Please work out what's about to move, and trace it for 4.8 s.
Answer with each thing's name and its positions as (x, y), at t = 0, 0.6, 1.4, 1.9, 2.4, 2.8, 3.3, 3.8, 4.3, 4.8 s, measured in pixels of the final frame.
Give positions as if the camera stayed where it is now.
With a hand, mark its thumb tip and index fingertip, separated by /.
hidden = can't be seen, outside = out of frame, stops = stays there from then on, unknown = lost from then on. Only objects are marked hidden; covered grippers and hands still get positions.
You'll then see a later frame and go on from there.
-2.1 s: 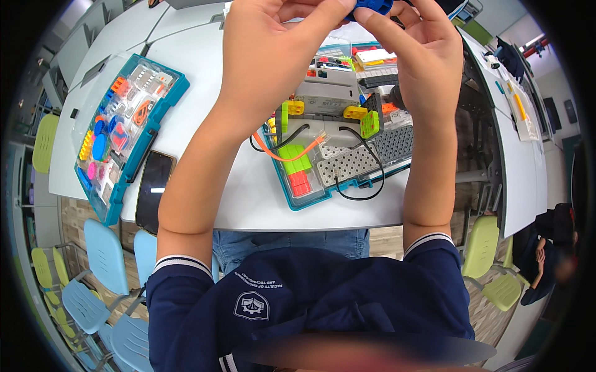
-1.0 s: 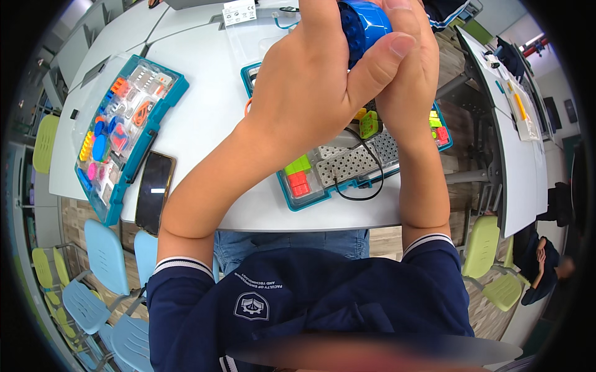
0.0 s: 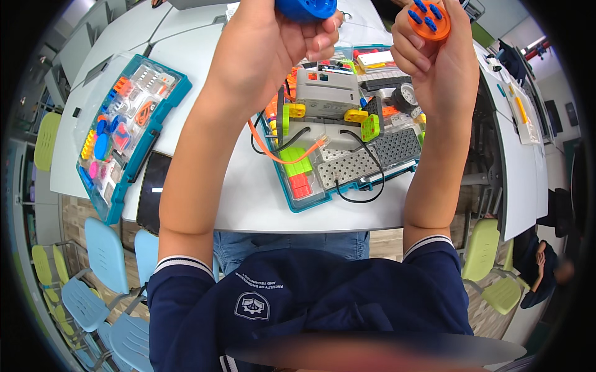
blue round wheel hub: (306, 6) (266, 12) (248, 17) (258, 43) stops
orange round disc with holes: (429, 20) (422, 5) (428, 4) (392, 10) (366, 14) (339, 16) (336, 13) (346, 17) (363, 14) (345, 20)
left hand: outside outside (263, 25)/(231, 5) (257, 24)/(239, 10) outside outside/(351, 6) (350, 11)/(347, 8) (347, 12)/outside (345, 8)/outside (368, 37)/outside
right hand: outside/(417, 5) outside (428, 5)/outside (384, 8)/outside (373, 8)/(363, 3) (350, 6)/outside (351, 27)/(367, 18) (360, 18)/(366, 20) (365, 17)/outside (369, 25)/(374, 15)

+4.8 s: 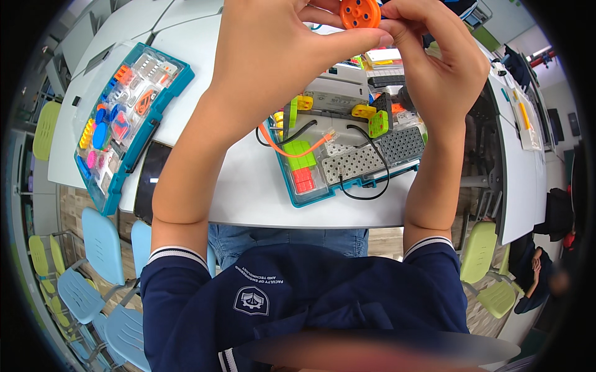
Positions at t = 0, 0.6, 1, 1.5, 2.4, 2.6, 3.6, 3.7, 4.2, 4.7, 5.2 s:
orange round disc with holes: (359, 13) (289, 25) (258, 34) (282, 71) (231, 22) (233, 37) (301, 55) (307, 56) (316, 58) (336, 24) (346, 19)
gray robot assembly with cables: (336, 100) (336, 100) (336, 100) (339, 111) (335, 116) stops
small clear box of red and blue pins: (119, 126) (119, 126) (119, 126) (119, 126) (119, 126) (119, 126) (119, 126) (119, 126) (119, 126) (119, 126) (124, 95)
small blue connector pin: (383, 15) (394, 6) (388, 59) (407, 94) (387, 63) (377, 57) hidden hidden hidden hidden hidden
left hand: (382, 32)/outside outside (245, 23)/(255, 17) (261, 69)/(283, 52) (230, 21)/(230, 17) (248, 37)/(237, 30) (307, 72)/(303, 44) (311, 74)/(308, 45) (318, 73)/(320, 49) (207, 35)/(179, 23) (121, 111)/(107, 108)
right hand: (382, 20)/(388, 11) (400, 13)/(402, 17) (390, 56)/(374, 62) (405, 97)/(391, 96) (388, 69)/(385, 64) (374, 66)/(374, 61) (315, 57)/(319, 50) (316, 56)/(319, 51) (328, 51)/(329, 48) (345, 24)/(342, 25) (358, 17)/(348, 15)

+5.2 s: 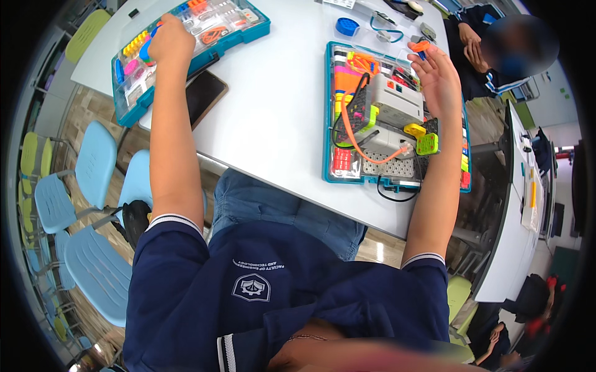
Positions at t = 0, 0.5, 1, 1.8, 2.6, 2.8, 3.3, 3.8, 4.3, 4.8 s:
orange round disc with holes: (419, 46) (462, 62) (453, 69) (435, 83) (451, 102) (454, 103) (459, 108) (461, 110) (439, 97) (446, 113)
small clear box of red and blue pins: (200, 18) outside (407, 54) (406, 69) (416, 99) (415, 105) (425, 111) stops
small blue connector pin: hidden hidden hidden hidden hidden hidden hidden (364, 68) (421, 78) hidden
left hand: (180, 36)/(167, 28) outside (401, 68)/(406, 12) (406, 81)/(407, 34) (404, 108)/(423, 61) (401, 114)/(429, 66) (374, 60)/(380, 50) (354, 56)/(362, 55) (410, 74)/(416, 66) (399, 49)/(396, 50)
right hand: (430, 48)/(422, 43) (467, 61)/(456, 49) (453, 79)/(444, 69) (413, 84)/(415, 73) (435, 82)/(437, 79) (440, 85)/(439, 87) (447, 95)/(449, 99) (447, 94)/(452, 98) (415, 84)/(421, 77) (430, 105)/(430, 100)

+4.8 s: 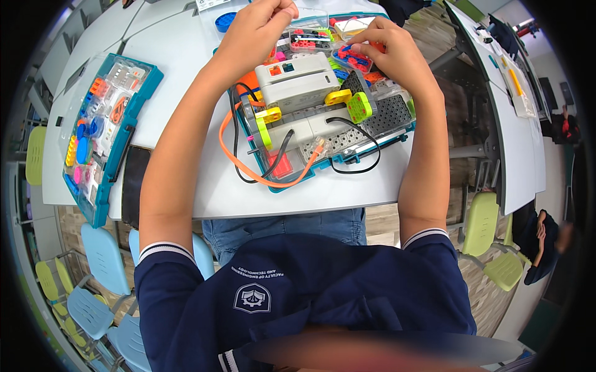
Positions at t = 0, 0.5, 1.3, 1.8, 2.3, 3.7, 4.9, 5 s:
orange round disc with holes: (377, 46) (374, 43) (353, 24) (315, 30) (312, 35) (286, 16) (318, 35) (320, 36)
small blue connector pin: hidden hidden hidden hidden hidden (301, 21) (326, 39) (329, 40)
small blue connector pin: hidden hidden hidden hidden hidden (298, 14) (330, 28) (333, 30)
left hand: (285, 12)/(286, 14) (286, 12)/(286, 19) (289, 20)/(283, 24) (314, 52)/(314, 20) (313, 53)/(309, 30) (293, 37)/(289, 12) (309, 54)/(317, 21) (309, 54)/(318, 23)
right hand: (355, 48)/(353, 42) (351, 47)/(357, 42) (342, 31)/(342, 13) (320, 38)/(328, 21) (320, 37)/(323, 33) (353, 41)/(343, 34) (332, 34)/(346, 53) (333, 36)/(352, 53)

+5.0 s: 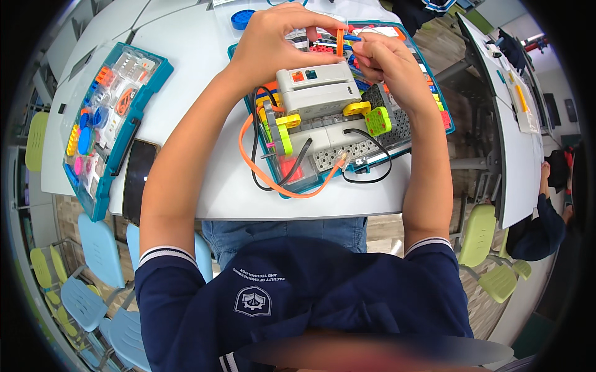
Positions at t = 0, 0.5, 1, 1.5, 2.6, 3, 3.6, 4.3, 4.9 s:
orange round disc with holes: (340, 43) (330, 35) (335, 40) (294, 12) (304, 25) (312, 33) (326, 47) (245, 14) (200, 5)
small blue connector pin: (353, 38) (342, 31) (346, 34) (305, 6) (314, 19) (324, 29) (335, 43) hidden hidden
left hand: (326, 59)/(339, 29) (325, 55)/(331, 21) (327, 56)/(337, 27) (291, 28)/(292, 2) (303, 42)/(302, 12) (306, 50)/(317, 22) (309, 57)/(330, 36) (245, 2)/outside (212, 5)/(198, 3)
right hand: (352, 44)/(370, 62) (343, 41)/(339, 52) (345, 45)/(347, 63) (390, 38)/(381, 51) (361, 61)/(365, 58) (346, 49)/(349, 41) (335, 46)/(337, 55) (366, 59)/(365, 49) (364, 61)/(363, 51)

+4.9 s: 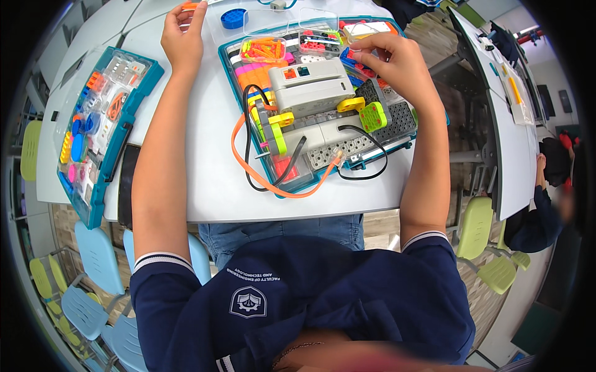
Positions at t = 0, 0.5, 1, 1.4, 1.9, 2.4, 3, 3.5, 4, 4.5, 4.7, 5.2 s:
orange round disc with holes: (190, 6) (193, 10) (193, 10) (193, 10) (194, 10) (195, 10) (196, 5) (219, 7) (238, 14) stops
small clear box of red and blue pins: (358, 62) (358, 62) (358, 62) (364, 56) (367, 44) (362, 38) (360, 36) stops
right hand: (356, 57)/(355, 47) (351, 49)/(356, 39) (358, 78)/(368, 46) (360, 66)/(367, 34) (361, 50)/(368, 30) (363, 50)/(364, 39) (361, 51)/(362, 44) (359, 52)/(364, 43) (359, 52)/(364, 43) (360, 51)/(365, 40) (360, 50)/(365, 37) (361, 43)/(365, 32)

